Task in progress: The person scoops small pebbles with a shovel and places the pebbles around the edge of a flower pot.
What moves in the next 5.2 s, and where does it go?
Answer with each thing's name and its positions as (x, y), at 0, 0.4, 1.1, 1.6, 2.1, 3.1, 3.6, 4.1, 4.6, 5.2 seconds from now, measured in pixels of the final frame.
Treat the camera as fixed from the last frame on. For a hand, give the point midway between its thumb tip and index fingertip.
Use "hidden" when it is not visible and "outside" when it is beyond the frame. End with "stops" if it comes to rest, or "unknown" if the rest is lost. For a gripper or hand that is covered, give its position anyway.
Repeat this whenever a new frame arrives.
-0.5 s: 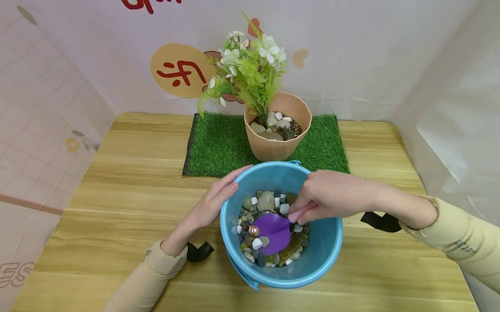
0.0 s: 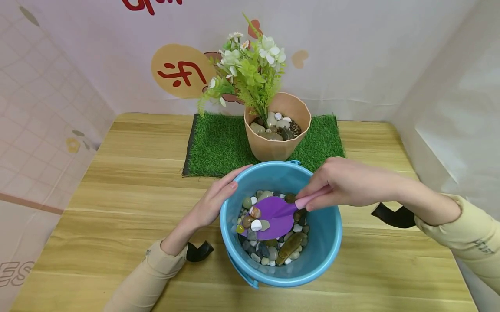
purple shovel with pink handle: (284, 211) (298, 197) (328, 142) (339, 120) (340, 116) (335, 109) (340, 116) (353, 135) (358, 164) (358, 192)
scoopful of small pebbles: (253, 223) (262, 205) (297, 140) (312, 117) (315, 113) hidden hidden hidden hidden hidden
right hand: (301, 212) (318, 197) (354, 144) (359, 122) (358, 117) (353, 109) (359, 120) (372, 141) (376, 174) (374, 203)

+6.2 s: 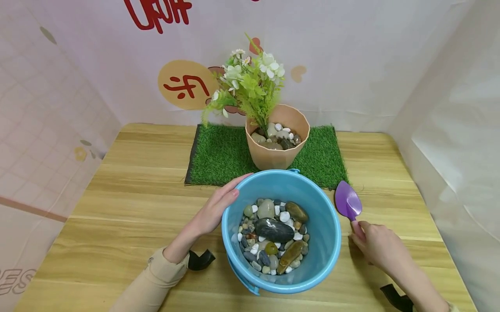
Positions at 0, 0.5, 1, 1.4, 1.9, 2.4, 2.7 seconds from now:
left hand: (246, 181) (228, 163) (234, 141) (245, 121) (251, 119) stops
right hand: (360, 236) (351, 201) (323, 152) (311, 121) (303, 121) (306, 128) (307, 128)

